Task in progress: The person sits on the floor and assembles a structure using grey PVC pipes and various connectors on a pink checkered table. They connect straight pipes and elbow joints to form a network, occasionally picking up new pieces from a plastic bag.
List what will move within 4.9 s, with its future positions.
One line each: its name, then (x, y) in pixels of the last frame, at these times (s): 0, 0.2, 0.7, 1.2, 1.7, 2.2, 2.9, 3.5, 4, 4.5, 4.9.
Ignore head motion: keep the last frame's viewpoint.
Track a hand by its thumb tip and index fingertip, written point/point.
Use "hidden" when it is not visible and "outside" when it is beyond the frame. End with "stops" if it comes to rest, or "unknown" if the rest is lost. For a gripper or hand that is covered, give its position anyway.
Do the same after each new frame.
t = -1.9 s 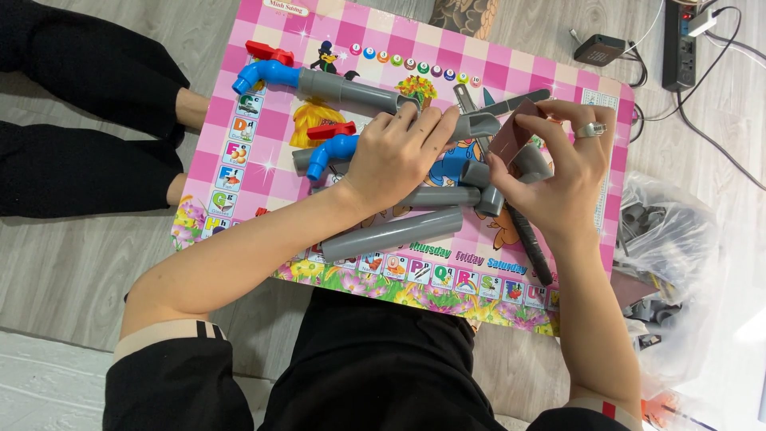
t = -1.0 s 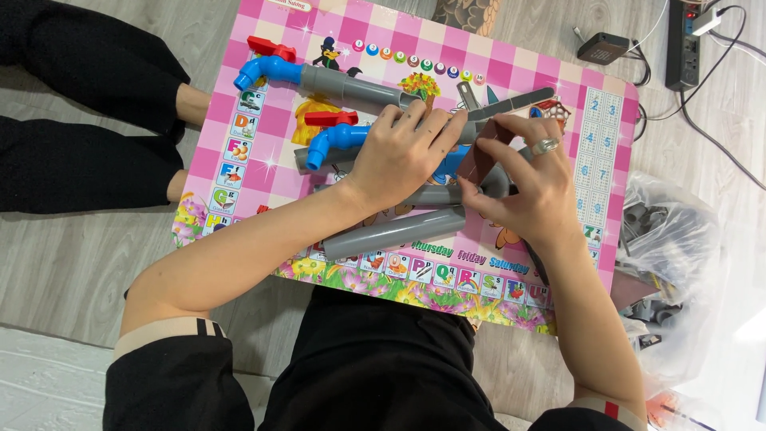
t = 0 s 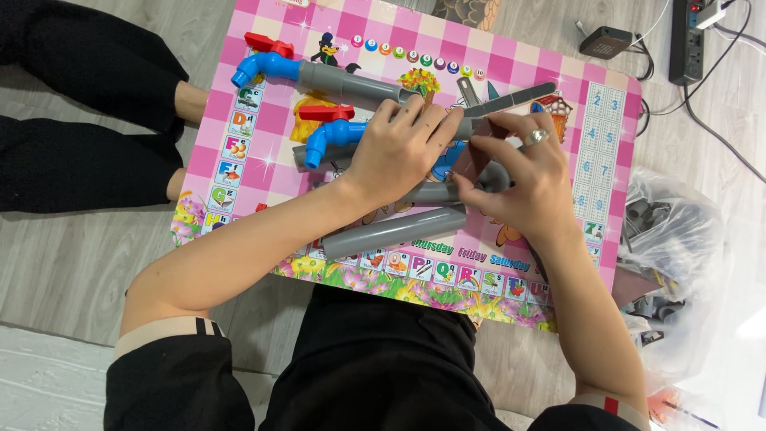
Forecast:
folded brown sandpaper: (479, 154) (477, 151) (481, 150) (472, 155) (487, 143) (478, 150) (489, 142) (481, 145) (464, 158) (471, 154) (468, 151)

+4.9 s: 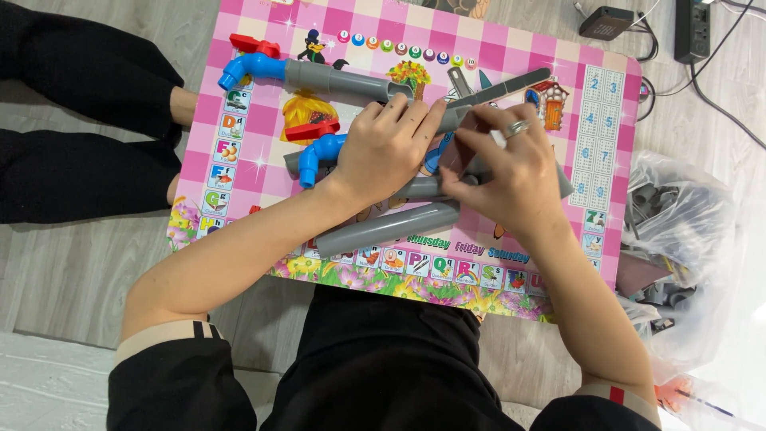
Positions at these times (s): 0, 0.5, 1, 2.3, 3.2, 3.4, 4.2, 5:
folded brown sandpaper: (462, 144) (460, 145) (474, 137) (459, 146) (459, 158) (458, 155) (488, 127) (463, 137)
right hand: (447, 153)/(464, 129) (446, 155)/(463, 131) (449, 148)/(470, 125) (436, 156)/(462, 136) (439, 171)/(461, 156) (438, 171)/(461, 158) (471, 147)/(487, 125) (449, 154)/(457, 130)

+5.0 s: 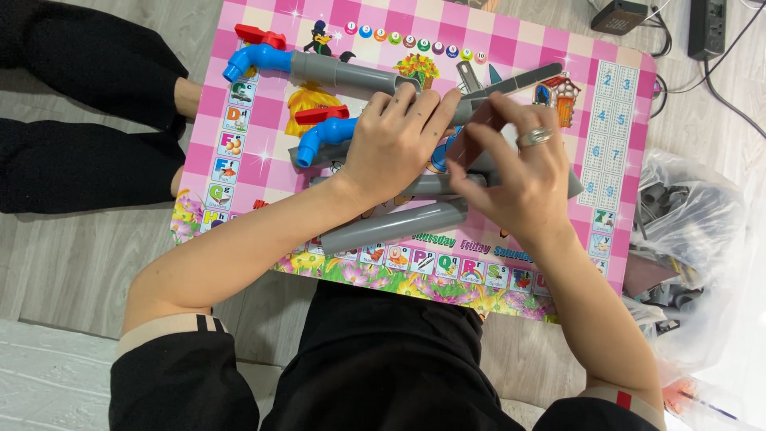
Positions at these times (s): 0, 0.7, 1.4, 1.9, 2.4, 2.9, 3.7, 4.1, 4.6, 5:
folded brown sandpaper: (475, 134) (505, 123) (483, 131) (485, 131) (474, 139) (473, 143) (473, 143) (485, 131) (478, 137) (475, 139)
right hand: (460, 151)/(470, 126) (483, 143)/(504, 114) (463, 152)/(478, 127) (465, 151)/(480, 125) (462, 156)/(476, 128) (459, 161)/(470, 132) (461, 158)/(475, 130) (463, 153)/(481, 124) (461, 155)/(478, 125) (460, 159)/(477, 128)

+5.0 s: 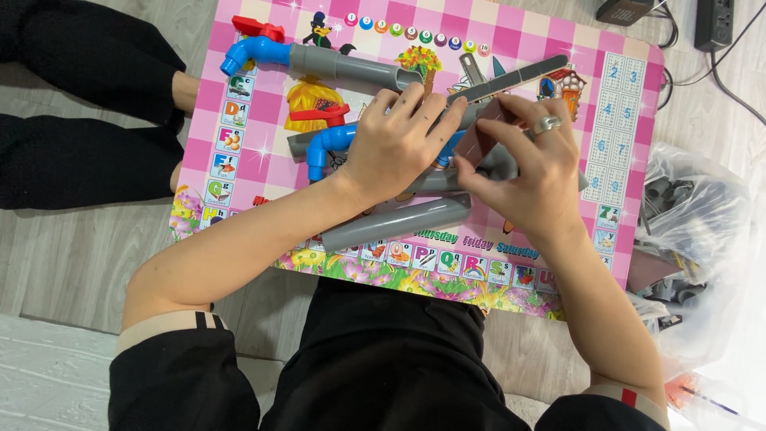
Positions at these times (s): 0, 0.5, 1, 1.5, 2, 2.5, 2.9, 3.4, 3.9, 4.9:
folded brown sandpaper: (480, 134) (484, 131) (492, 128) (501, 125) (483, 137) (477, 142) (477, 143) (479, 145) (487, 134) (480, 140)
left hand: (437, 113)/(459, 91) (440, 112)/(459, 93) (440, 112)/(460, 93) (442, 115)/(462, 97) (444, 120)/(463, 106) (445, 120)/(463, 105) (444, 117)/(460, 103) stops
right hand: (464, 155)/(482, 123) (465, 154)/(480, 123) (474, 147)/(490, 118) (483, 151)/(498, 120) (469, 157)/(481, 127) (466, 164)/(477, 132) (464, 165)/(473, 132) (469, 164)/(475, 133) (476, 159)/(477, 130) (479, 165)/(475, 133)

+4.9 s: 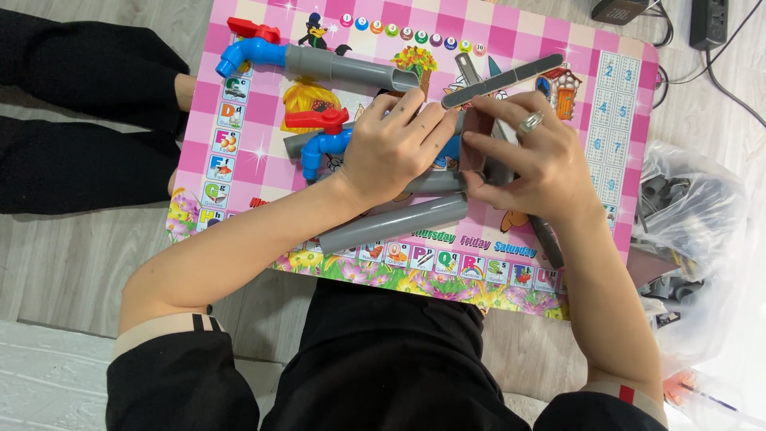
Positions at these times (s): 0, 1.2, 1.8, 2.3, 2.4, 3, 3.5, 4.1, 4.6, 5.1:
folded brown sandpaper: (475, 140) (524, 109) (518, 108) (510, 112) (505, 117) (478, 138) (484, 124) (527, 99) (500, 115) (488, 126)
left hand: (438, 115)/(449, 105) (438, 116)/(450, 105) (436, 118)/(447, 109) (437, 118)/(446, 108) (436, 119)/(448, 107) (440, 122)/(453, 100) (437, 124)/(454, 97) (436, 116)/(451, 94) (447, 100)/(452, 111) (448, 100)/(452, 113)
right hand: (474, 165)/(469, 134) (499, 129)/(520, 98) (495, 133)/(514, 100) (486, 143)/(504, 108) (483, 146)/(498, 112) (467, 159)/(472, 132) (471, 153)/(474, 122) (500, 125)/(522, 89) (481, 137)/(489, 106) (469, 147)/(476, 118)

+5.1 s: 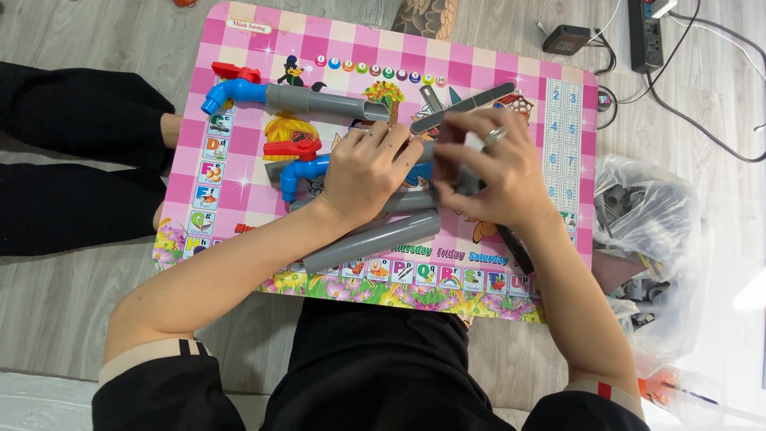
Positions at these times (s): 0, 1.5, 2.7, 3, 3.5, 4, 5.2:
grey PVC pipe with blue tap and red handle: (363, 159) (362, 162) (376, 164) stops
folded brown sandpaper: (448, 152) (457, 148) (463, 159) (464, 158) (457, 159) (451, 163) (447, 154)
left hand: (412, 131)/(416, 142) (410, 136)/(416, 143) (403, 151)/(427, 138) (401, 152)/(426, 136) (414, 156)/(437, 119) (421, 161)/(437, 140) (428, 160)/(444, 143)
right hand: (434, 171)/(437, 146) (436, 169)/(443, 142) (459, 180)/(464, 152) (455, 178)/(462, 152) (449, 180)/(459, 148) (443, 182)/(457, 151) (445, 179)/(457, 169)

